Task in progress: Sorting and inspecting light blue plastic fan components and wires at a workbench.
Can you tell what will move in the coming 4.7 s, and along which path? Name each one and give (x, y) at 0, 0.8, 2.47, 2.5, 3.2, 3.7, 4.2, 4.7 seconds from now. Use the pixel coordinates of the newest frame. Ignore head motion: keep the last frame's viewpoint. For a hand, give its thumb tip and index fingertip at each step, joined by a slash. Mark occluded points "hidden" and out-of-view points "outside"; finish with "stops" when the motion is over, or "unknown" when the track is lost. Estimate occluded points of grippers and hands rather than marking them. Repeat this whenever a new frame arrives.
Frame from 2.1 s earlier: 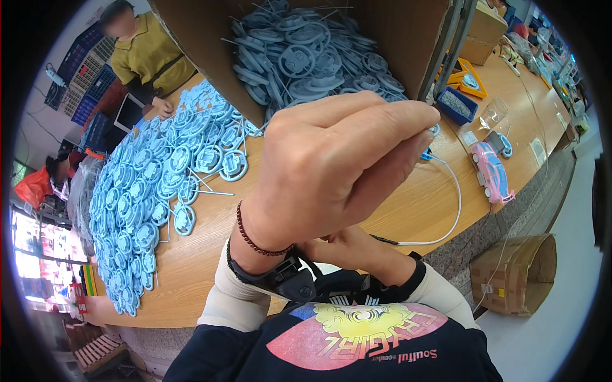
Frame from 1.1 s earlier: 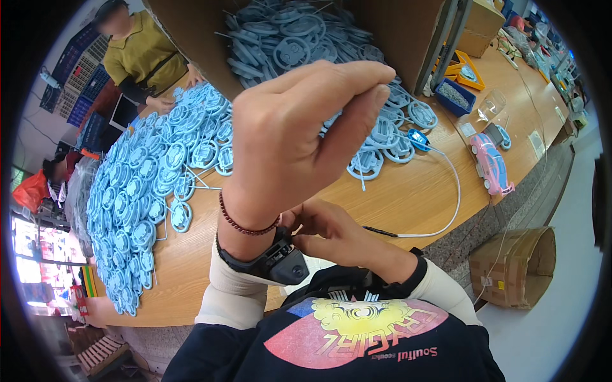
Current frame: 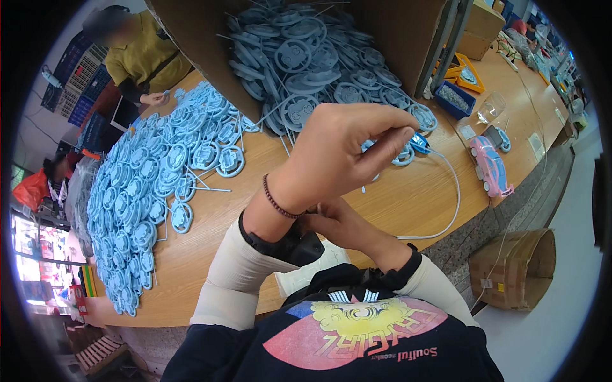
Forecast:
left hand: (401, 135)/(411, 124) (355, 140)/(350, 141) (324, 76)/(360, 73) (321, 77)/(359, 74) (277, 99)/(334, 68) (312, 131)/(338, 80) (344, 149)/(377, 104) (248, 205)/(343, 113)
right hand: (301, 225)/(291, 216) (305, 218)/(305, 201) (301, 233)/(290, 224) (301, 237)/(289, 230) (251, 235)/(257, 234) (251, 222)/(254, 234) (254, 223)/(250, 217) (281, 244)/(265, 222)

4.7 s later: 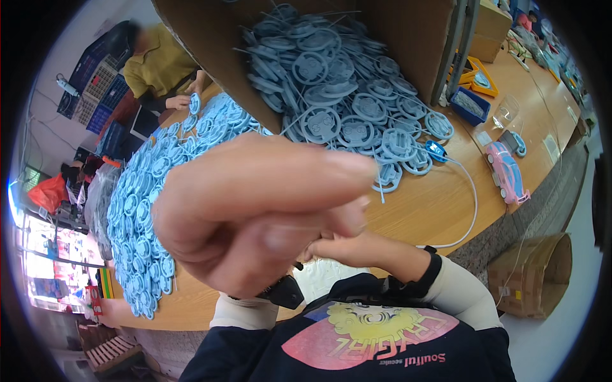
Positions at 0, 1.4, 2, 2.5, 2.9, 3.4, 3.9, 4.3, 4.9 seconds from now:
left hand: (284, 232)/(365, 151) (393, 146)/(413, 129) (381, 216)/(386, 208) (473, 265)/(489, 259) (496, 279)/(517, 266) (492, 272)/(493, 266) (477, 288)/(486, 282) (460, 304)/(466, 294) (460, 299)/(467, 290)
right hand: (303, 254)/(288, 233) (295, 234)/(292, 234) (403, 142)/(390, 135) unknown

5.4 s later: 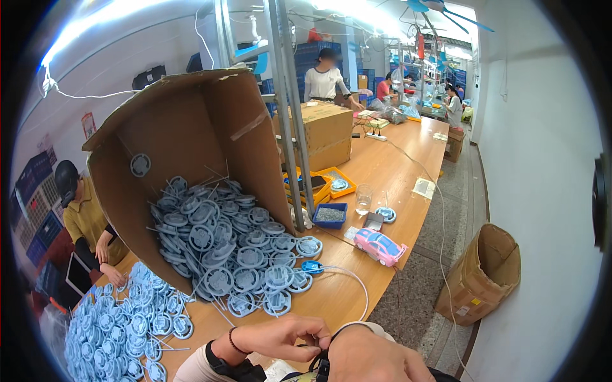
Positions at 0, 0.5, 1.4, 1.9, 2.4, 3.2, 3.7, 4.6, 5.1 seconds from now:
left hand: (319, 352)/(327, 345) (318, 346)/(323, 336) (320, 348)/(331, 328) (314, 328)/(325, 321) (312, 332)/(320, 331) (326, 327)/(335, 324) (311, 335)/(321, 311) (268, 325)/(274, 309) (241, 355)/(235, 342)
right hand: outside outside outside outside outside outside outside (284, 233)/(278, 236) (301, 299)/(296, 290)

